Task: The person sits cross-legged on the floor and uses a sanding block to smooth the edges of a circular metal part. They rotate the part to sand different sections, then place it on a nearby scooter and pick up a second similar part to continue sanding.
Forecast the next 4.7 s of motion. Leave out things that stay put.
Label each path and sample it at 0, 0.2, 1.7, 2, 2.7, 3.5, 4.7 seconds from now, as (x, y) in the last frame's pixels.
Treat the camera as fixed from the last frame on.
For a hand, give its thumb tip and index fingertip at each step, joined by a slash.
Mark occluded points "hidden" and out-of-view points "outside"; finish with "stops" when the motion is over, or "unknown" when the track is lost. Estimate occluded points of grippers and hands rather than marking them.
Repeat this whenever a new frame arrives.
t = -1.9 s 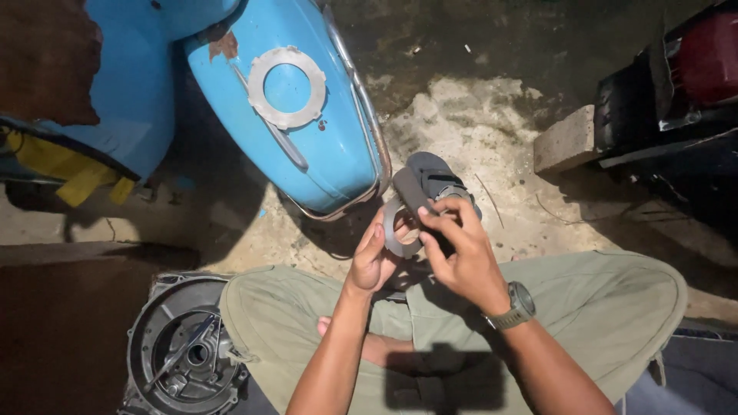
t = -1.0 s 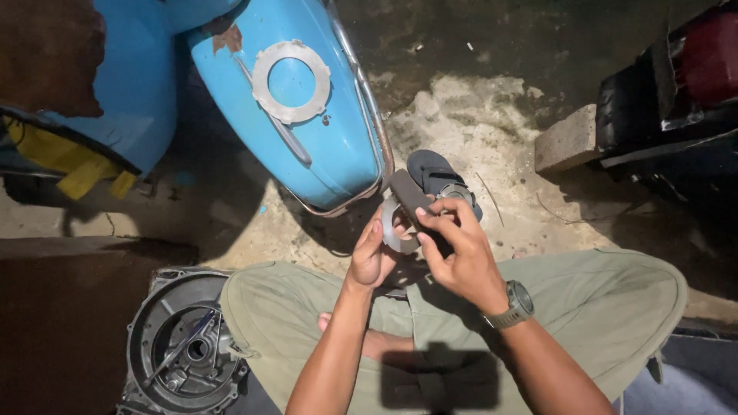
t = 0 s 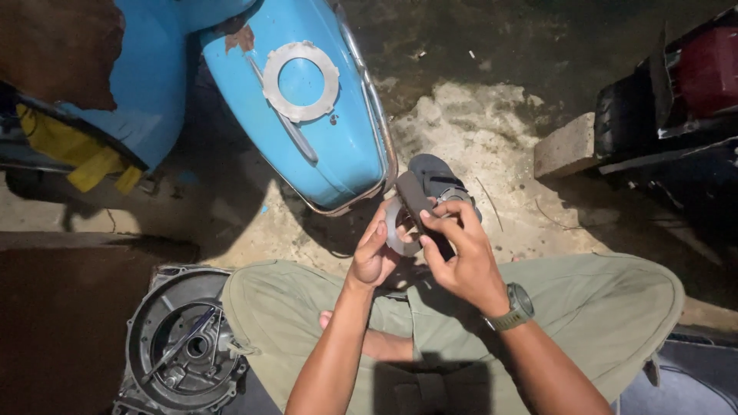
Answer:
left hand: (385, 219)/(399, 188) (385, 219)/(400, 187) (377, 221)/(396, 199) (376, 217)/(396, 196) (384, 223)/(401, 194) (393, 225)/(410, 201) (388, 230)/(400, 204)

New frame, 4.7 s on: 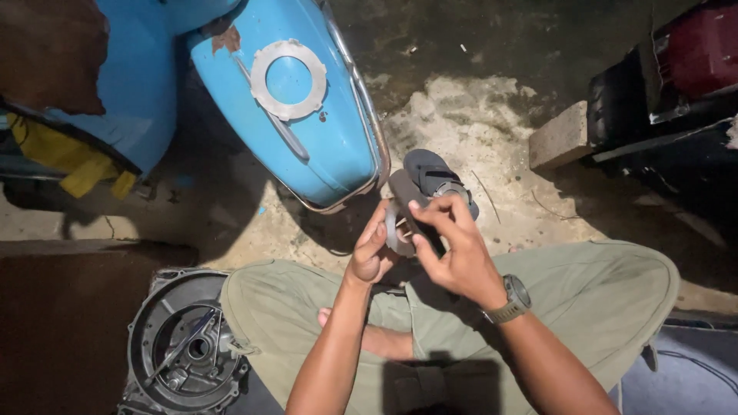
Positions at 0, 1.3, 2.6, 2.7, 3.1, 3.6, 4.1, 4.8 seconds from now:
left hand: (382, 227)/(394, 201) (378, 220)/(400, 193) (374, 224)/(401, 189) (371, 225)/(395, 192) (373, 224)/(399, 190) (377, 224)/(401, 185) (379, 226)/(394, 188) (376, 220)/(397, 194)

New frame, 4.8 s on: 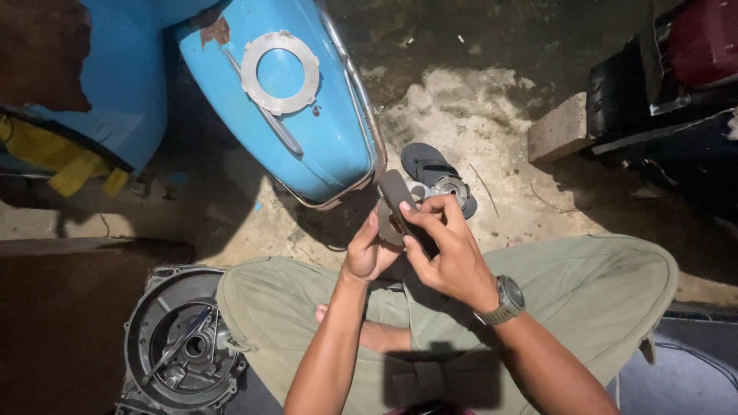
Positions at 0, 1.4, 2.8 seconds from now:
dark gray sanding block: (407, 212) (414, 203) (426, 199)
left hand: (373, 215)/(395, 189) (382, 223)/(391, 180) (384, 231)/(388, 191)
right hand: (406, 236)/(399, 209) (410, 227)/(407, 196) (420, 222)/(419, 192)

